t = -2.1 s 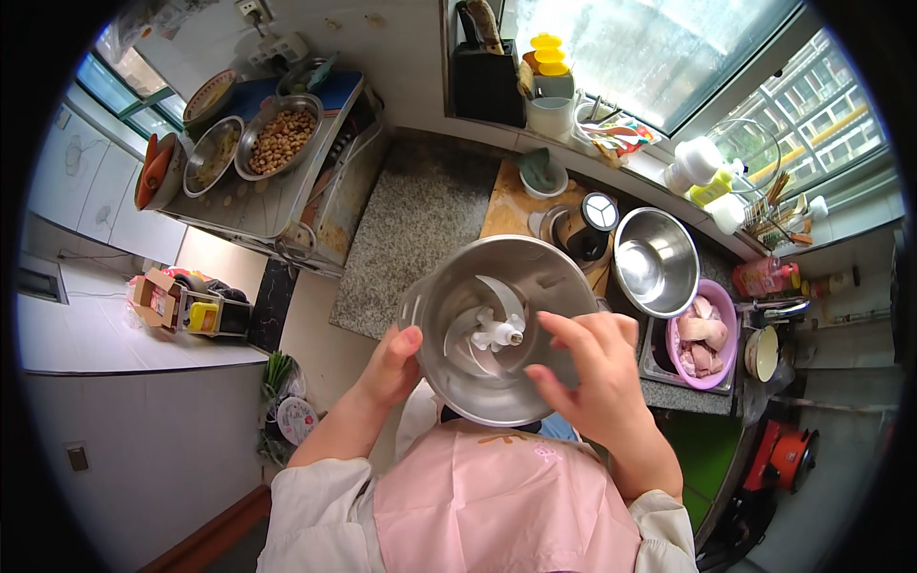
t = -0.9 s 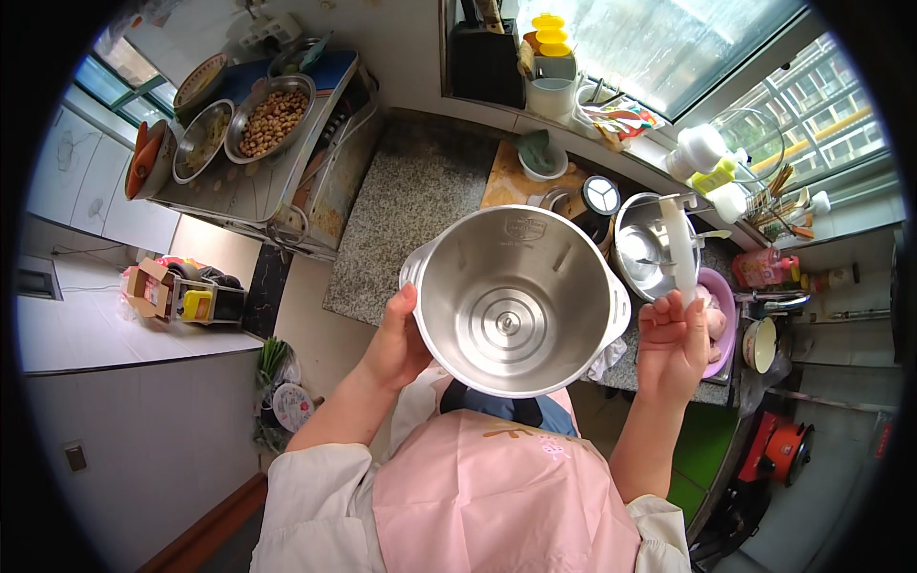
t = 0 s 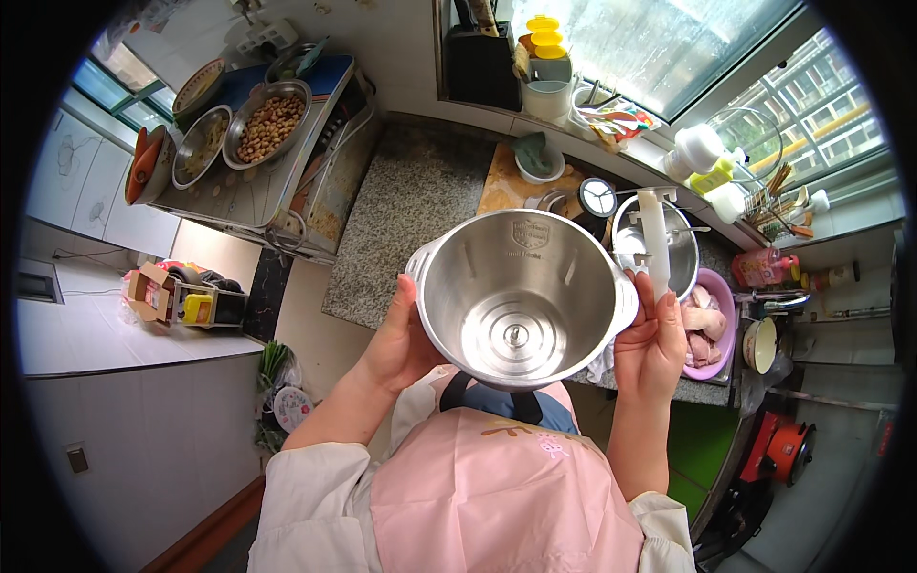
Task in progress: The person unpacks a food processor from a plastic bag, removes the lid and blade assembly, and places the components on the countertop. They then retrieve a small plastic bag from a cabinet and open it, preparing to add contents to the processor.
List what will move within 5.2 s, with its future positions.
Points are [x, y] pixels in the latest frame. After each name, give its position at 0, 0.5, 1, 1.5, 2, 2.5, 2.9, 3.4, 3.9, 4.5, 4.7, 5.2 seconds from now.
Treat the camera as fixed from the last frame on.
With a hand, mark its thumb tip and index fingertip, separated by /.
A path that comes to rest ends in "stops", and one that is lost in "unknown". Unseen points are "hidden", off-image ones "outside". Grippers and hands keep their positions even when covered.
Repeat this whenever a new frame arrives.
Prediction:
steel food processor bowl: [519, 299] [511, 300] [470, 313] [341, 314] [324, 327] [310, 384] [290, 412] [382, 302] [516, 279] stops
white blade assembly with curved steel blades: [655, 241] [653, 243] [673, 256] [652, 263] [648, 266] [646, 268] [645, 275] [661, 280] [648, 293] [619, 304] [615, 300] [585, 292]
left hand: [399, 272]/[472, 267] [418, 292]/[461, 284] [393, 285]/[439, 273] [378, 282]/[424, 274] [358, 274]/[402, 268] [336, 264]/[367, 263] [350, 281]/[378, 279] [350, 261]/[376, 244] [471, 272]/[472, 265] [459, 273]/[464, 272] [453, 275]/[455, 273] [478, 287]/[481, 278]
right hand: [676, 298]/[661, 282] [678, 308]/[660, 290] [687, 319]/[673, 300] [671, 319]/[658, 308] [666, 321]/[655, 311] [665, 322]/[654, 314] [664, 327]/[654, 317] [678, 334]/[668, 325] [669, 339]/[664, 326] [663, 337]/[640, 337] [659, 328]/[629, 335] [619, 311]/[598, 339]

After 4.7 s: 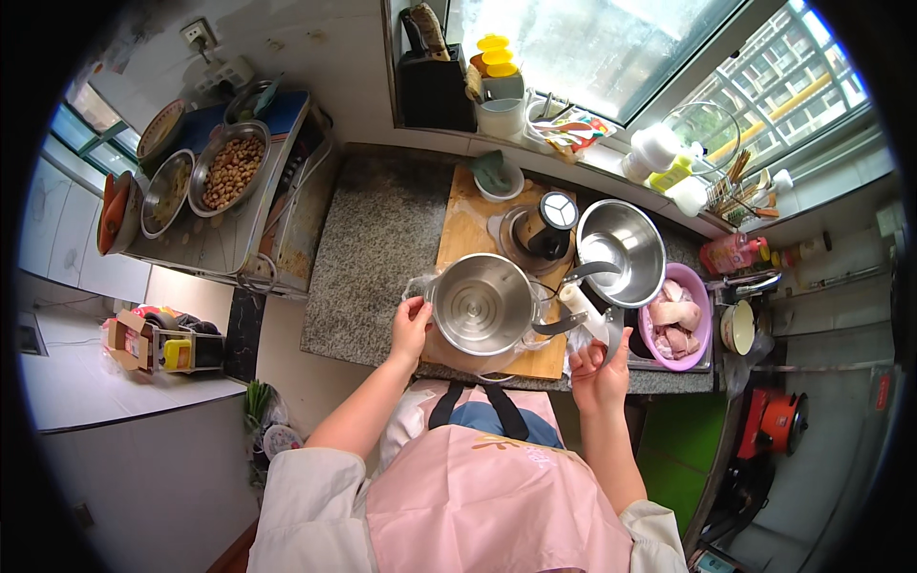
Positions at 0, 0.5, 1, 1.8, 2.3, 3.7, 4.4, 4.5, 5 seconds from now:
white blade assembly with curved steel blades: [586, 311] [555, 307] [557, 349] [550, 369] [542, 342] [519, 374] [524, 374] [526, 375] [525, 381]
left hand: [425, 302]/[426, 299] [450, 314]/[452, 305] [539, 371]/[527, 322] [543, 383]/[525, 342] [482, 348]/[472, 319] [481, 348]/[490, 336] [495, 387]/[501, 387] [498, 393]/[505, 392] [494, 396]/[491, 395]
right hand: [632, 332]/[604, 342] [591, 320]/[573, 350] [567, 333]/[537, 340] [555, 348]/[532, 355] [604, 341]/[574, 359] [525, 436]/[562, 397] [537, 370]/[540, 350] [524, 379]/[536, 352] [516, 392]/[533, 359]

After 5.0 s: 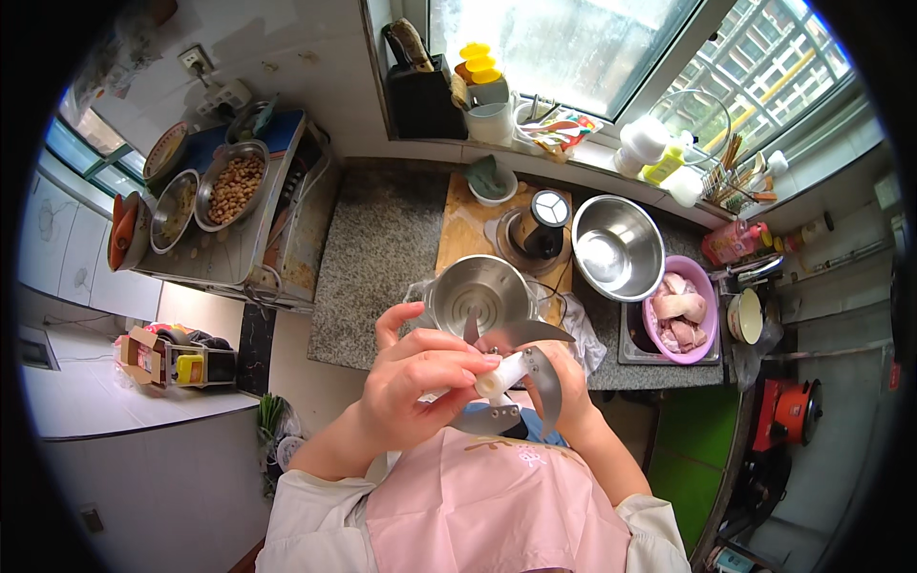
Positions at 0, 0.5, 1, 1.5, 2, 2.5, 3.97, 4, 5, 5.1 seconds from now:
white blade assembly with curved steel blades: [510, 371] [498, 353] [508, 356] [508, 352] [506, 353] [504, 352] [513, 353] [514, 353] [524, 343] [524, 344]
left hand: [477, 385]/[469, 381] [466, 359]/[455, 342] [466, 344]/[467, 315] [415, 318]/[450, 327] [426, 341]/[439, 340] [421, 338]/[437, 339] [426, 311]/[458, 318] [427, 311]/[459, 318] [488, 360]/[514, 367] [489, 360]/[515, 367]
right hand: [506, 384]/[520, 351] [523, 370]/[524, 349] [536, 395]/[557, 369] [533, 401]/[556, 368] [535, 391]/[555, 362] [536, 389]/[553, 361] [553, 368]/[552, 349] [554, 367]/[552, 349] [551, 357]/[558, 348] [552, 358]/[559, 348]

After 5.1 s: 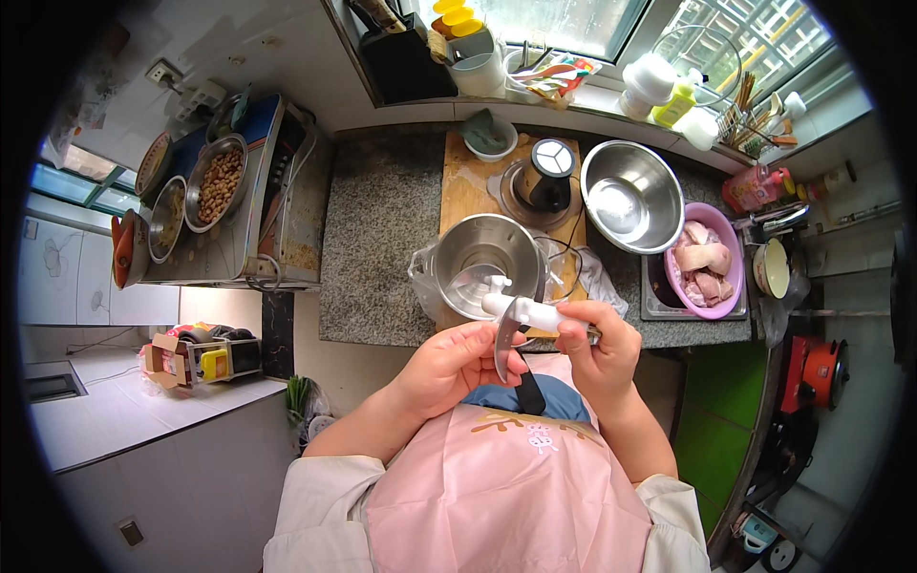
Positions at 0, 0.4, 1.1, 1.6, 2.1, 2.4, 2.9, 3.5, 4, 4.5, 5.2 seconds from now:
white blade assembly with curved steel blades: [524, 312] [524, 311] [481, 270] [483, 268] [495, 266] [495, 266] hidden hidden hidden hidden hidden
left hand: [487, 333]/[518, 338] [483, 331]/[517, 334] [369, 312]/[372, 314] [373, 299]/[376, 298] [434, 320]/[443, 325] [570, 401]/[562, 419] [655, 520]/[647, 520] [642, 544]/[636, 543] [594, 557]/[596, 558] [588, 555]/[589, 553] [609, 540]/[612, 535]
right hand: [558, 326]/[566, 314] [566, 315]/[565, 306] [491, 267]/[497, 258] [488, 270]/[496, 262] [531, 322]/[535, 313] [569, 468]/[568, 465] [567, 534]/[564, 534] [577, 563]/[576, 564] [582, 557]/[579, 558] [582, 567]/[582, 569] [578, 559]/[579, 564]

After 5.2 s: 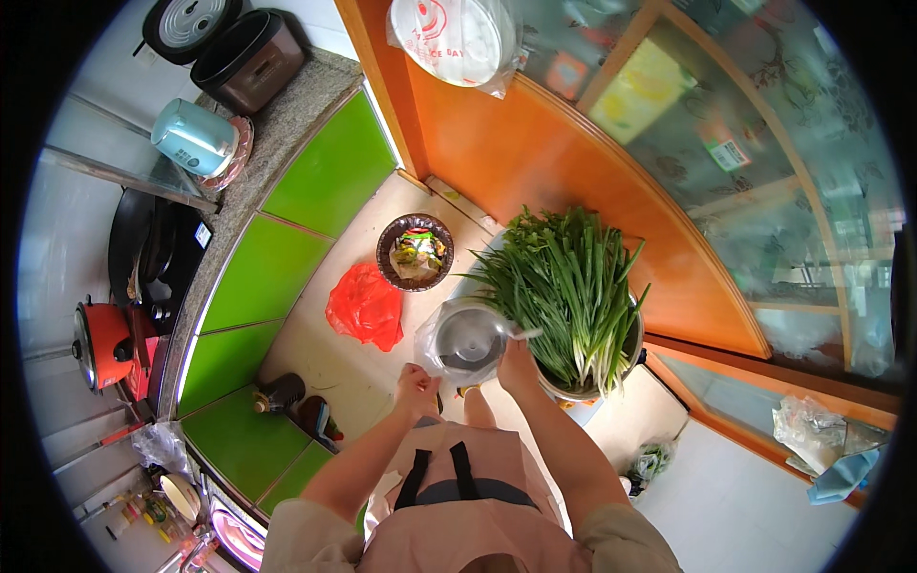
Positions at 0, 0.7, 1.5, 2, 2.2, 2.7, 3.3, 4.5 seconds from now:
clear plastic bag: [466, 344] [474, 349] [442, 338] [434, 349] [438, 343] [450, 409] stops
second steel food processor bowl: [470, 341] [470, 341] [468, 339] [462, 338] [467, 341] [465, 350] [464, 357] [434, 391]
clear round processor lid: [470, 337] [470, 337] [470, 335] [465, 333] [471, 336] [475, 333] [473, 333] [436, 366]
left hand: [439, 380]/[431, 383] [439, 391]/[447, 370] [417, 333]/[397, 316] [414, 345]/[411, 338] [420, 325]/[422, 328] [424, 344]/[427, 342] [433, 320]/[435, 333] [411, 342]/[414, 339]
right hand: [501, 356]/[509, 336] [509, 363]/[530, 352] [501, 352]/[512, 348] [500, 352]/[503, 343] [508, 353]/[509, 347] [517, 348]/[519, 350] [512, 347]/[512, 354] [496, 361]/[493, 365]

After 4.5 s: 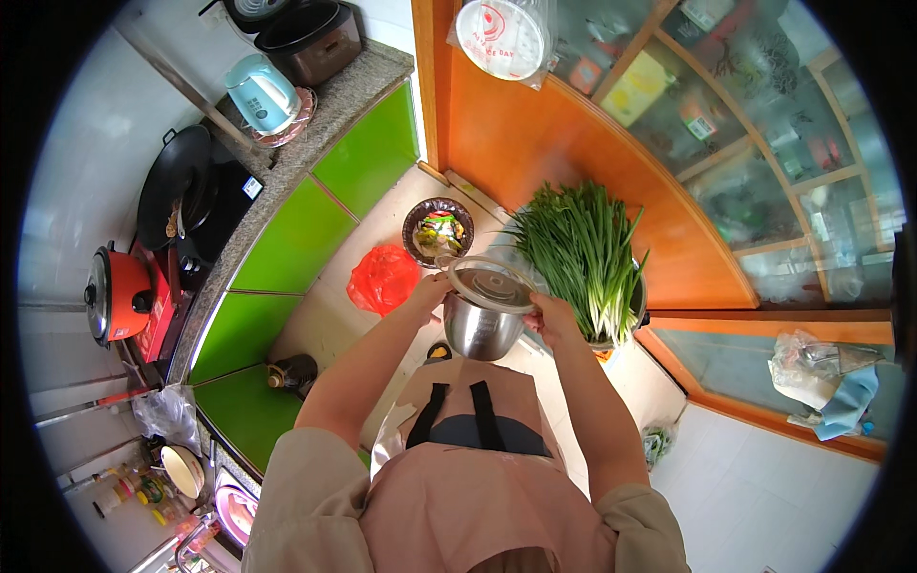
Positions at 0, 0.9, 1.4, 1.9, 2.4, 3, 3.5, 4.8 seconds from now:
second steel food processor bowl: [484, 314] [423, 325] [433, 376] [416, 440] [399, 531] outside outside outside
clear round processor lid: [491, 284] [404, 282] [400, 343] [378, 426] [367, 526] outside [319, 521] [338, 551]
left hand: [460, 277]/[457, 281] [362, 310]/[385, 306] [381, 391]/[400, 372] [374, 469]/[387, 443] [377, 553]/[379, 531] outside outside outside
right hand: [532, 294]/[528, 300] [470, 262]/[468, 269] [450, 307]/[444, 313] [407, 399]/[405, 402] [375, 521]/[371, 517] outside/[369, 571] [370, 533]/[361, 544] outside/[354, 565]

